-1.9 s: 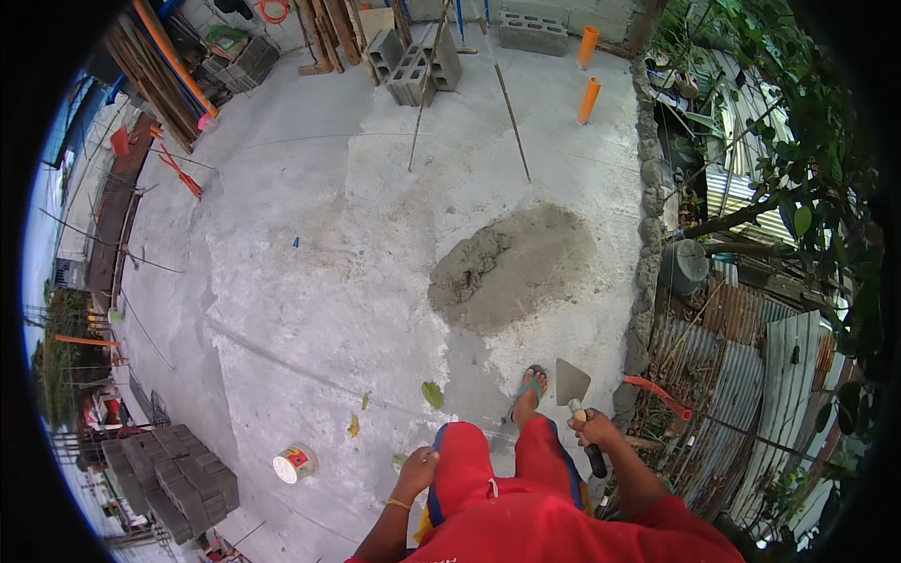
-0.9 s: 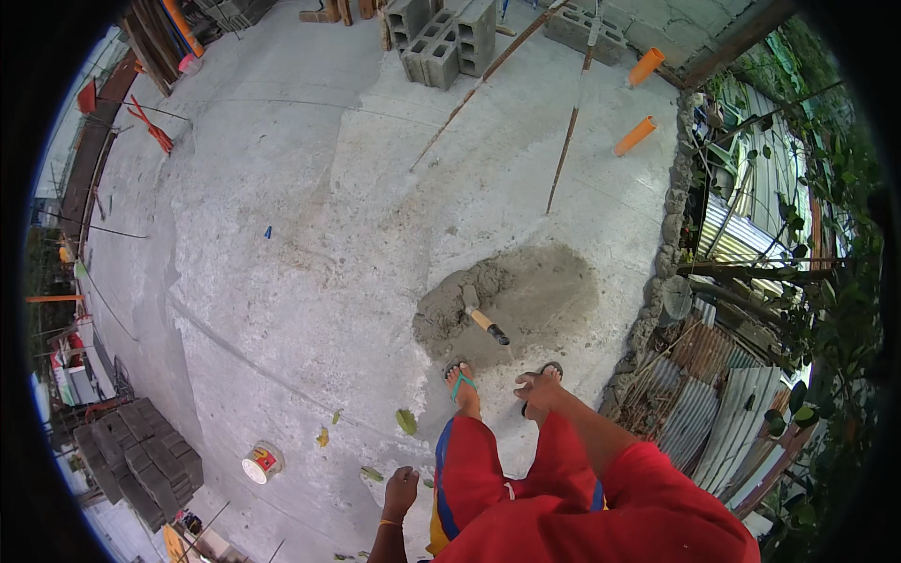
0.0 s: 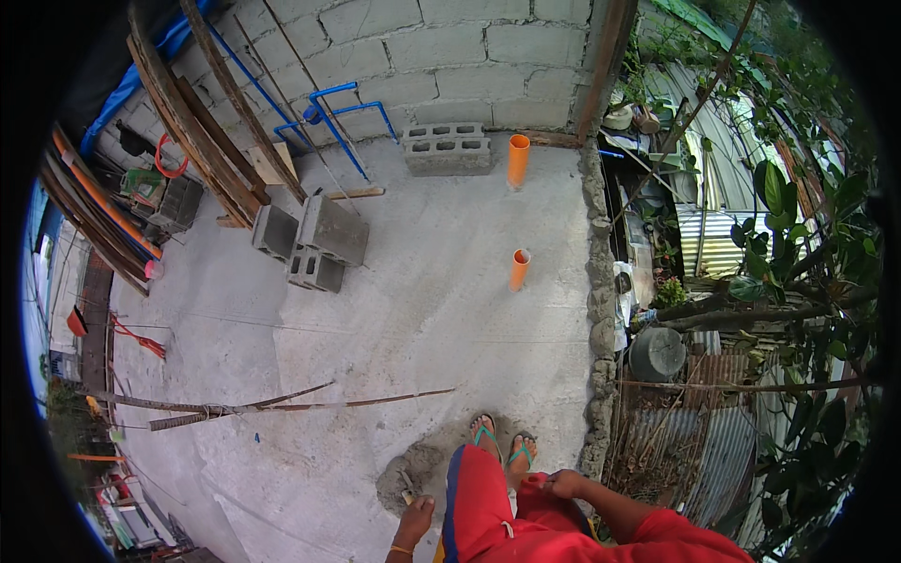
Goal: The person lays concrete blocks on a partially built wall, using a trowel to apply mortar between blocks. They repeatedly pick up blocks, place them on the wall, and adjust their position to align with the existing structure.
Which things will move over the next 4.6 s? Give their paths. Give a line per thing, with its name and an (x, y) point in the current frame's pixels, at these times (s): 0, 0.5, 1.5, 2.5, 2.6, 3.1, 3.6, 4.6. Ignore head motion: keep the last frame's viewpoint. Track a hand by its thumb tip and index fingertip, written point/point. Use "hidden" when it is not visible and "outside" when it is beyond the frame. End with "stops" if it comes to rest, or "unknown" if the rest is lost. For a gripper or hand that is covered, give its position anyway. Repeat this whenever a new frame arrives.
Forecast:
gray hollow concrete block: (448, 156) (448, 156) (448, 156) (432, 162) (433, 161) (494, 158) (533, 177) (586, 176)
left hand: (432, 501)/(431, 502) (476, 381)/(459, 382) (487, 156)/(475, 155) (443, 161)/(432, 163) (433, 152)/(423, 154) (470, 141)/(472, 145) (486, 181)/(487, 192) (580, 166)/(570, 164)
right hand: (539, 487)/(545, 487) (584, 384)/(600, 381) (564, 244)/(581, 248) (505, 176)/(508, 188) (495, 164)/(495, 178) (522, 152)/(511, 168) (533, 139)/(541, 160) (599, 168)/(601, 175)

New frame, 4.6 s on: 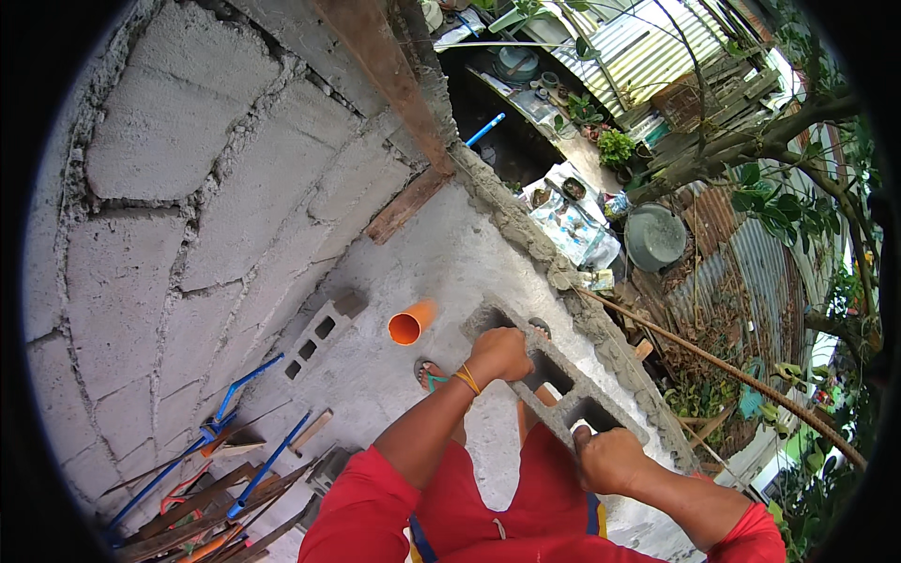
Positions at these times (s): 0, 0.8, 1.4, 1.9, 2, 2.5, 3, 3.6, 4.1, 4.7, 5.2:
gray hollow concrete block: (550, 380) (557, 167) (513, 171) (496, 175) stops
left hand: (530, 368)/(509, 357) (528, 158)/(516, 148) (490, 160)/(481, 155) (484, 174)/(474, 170) (484, 175)/(473, 171) (476, 177)/(463, 172) (478, 175)/(464, 170) (486, 171)/(473, 161) (468, 162)/(464, 170) stops
right hand: (588, 461)/(589, 437) (579, 258)/(578, 233) (538, 232)/(537, 216) (524, 239)/(523, 227) (522, 239)/(522, 229) (539, 227)/(555, 214) (535, 227)/(542, 213) stops

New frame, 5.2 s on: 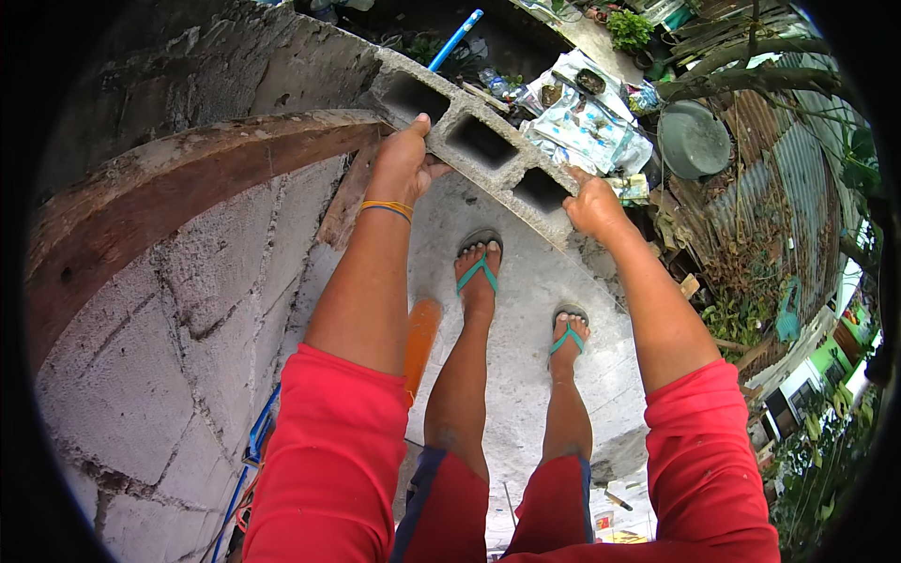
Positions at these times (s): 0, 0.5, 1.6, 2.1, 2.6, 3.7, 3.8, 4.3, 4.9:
gray hollow concrete block: (480, 144) (489, 147) (483, 152) (469, 156) (466, 158) (509, 133) (507, 137) (495, 137) (491, 142)
left hand: (426, 115)/(434, 121) (433, 121)/(439, 126) (431, 123)/(438, 134) (422, 127)/(425, 140) (416, 130)/(423, 139) (440, 104)/(449, 109) (438, 104)/(446, 107) (432, 109)/(440, 120) (442, 316)/(442, 300)
right hand: (570, 198)/(568, 168) (574, 202)/(572, 169) (566, 214)/(584, 175) (566, 229)/(584, 194) (567, 232)/(596, 204) (581, 196)/(598, 174) (581, 196)/(596, 176) (569, 201)/(593, 170) (587, 223)/(603, 191)

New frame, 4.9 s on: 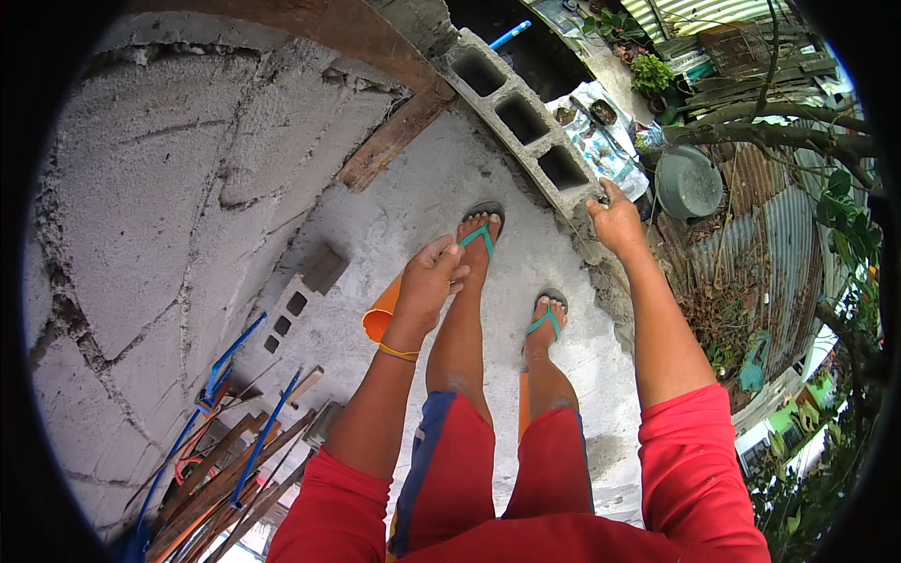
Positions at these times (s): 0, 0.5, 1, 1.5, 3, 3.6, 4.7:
gray hollow concrete block: (520, 122) (534, 137) stops
gray hollow concrete block: (325, 425) (325, 425) (325, 425) (325, 425) (353, 458) (357, 446) (349, 427)
left hand: (455, 246)/(452, 241) (419, 397)/(437, 399) (438, 491)/(423, 484) (373, 508)/(389, 500) (366, 454)/(375, 449) (353, 432)/(370, 425) (353, 393)/(367, 382)
right hand: (588, 201)/(604, 181) (570, 296)/(577, 277) (616, 377)/(619, 365) (453, 435)/(456, 426) (395, 478)/(395, 456) (394, 456)/(370, 428) (399, 441)/(386, 413)

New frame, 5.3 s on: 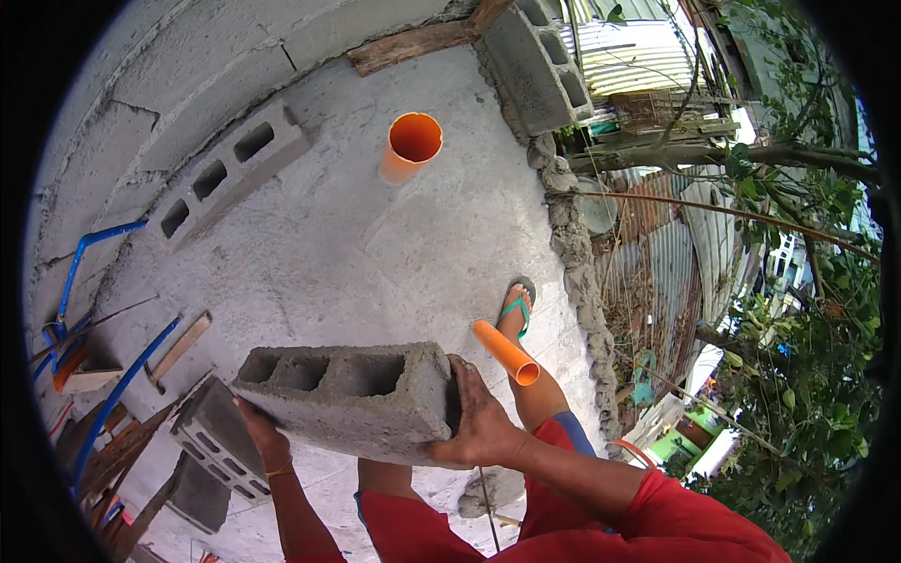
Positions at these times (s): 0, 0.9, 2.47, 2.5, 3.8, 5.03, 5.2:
gray hollow concrete block: (349, 400) hidden hidden hidden hidden (664, 209) (657, 202)

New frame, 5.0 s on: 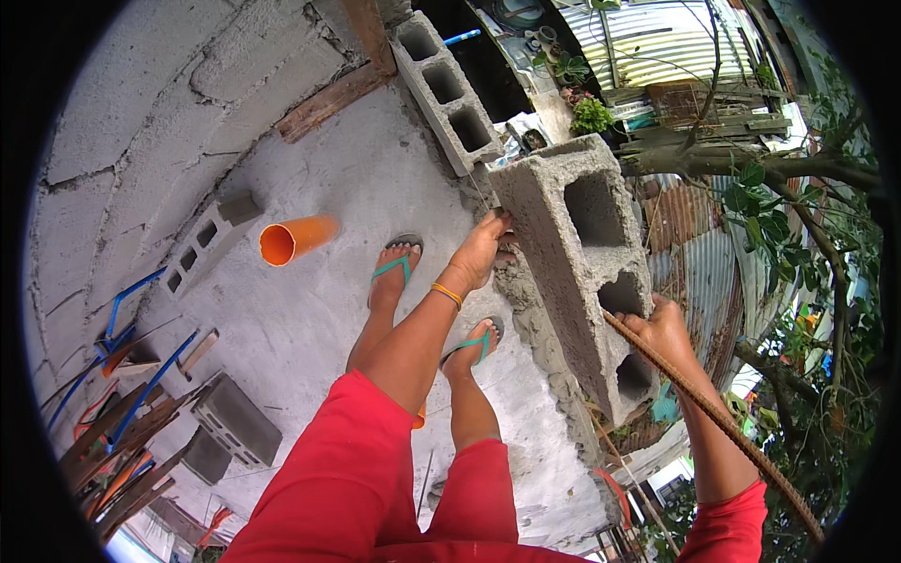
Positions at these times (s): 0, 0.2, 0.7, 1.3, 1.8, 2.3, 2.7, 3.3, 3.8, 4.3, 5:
gray hollow concrete block: (584, 277) (569, 271) (544, 257) (528, 250) stops
left hand: (506, 220)/(516, 210) (501, 234)/(505, 223) (478, 253)/(486, 248) (499, 216)/(455, 192) (504, 196)/(467, 177) (504, 198)/(472, 171) (502, 198)/(467, 175) (504, 201)/(471, 177) stops
right hand: (625, 319)/(634, 312) (604, 303)/(614, 294) (567, 279)/(584, 267) (550, 269)/(567, 257) (547, 264)/(561, 249) (546, 261)/(559, 248) (554, 306)/(574, 275) (564, 305)/(575, 287) (558, 303)/(576, 286) (563, 307)/(575, 299) (561, 304)/(574, 295)

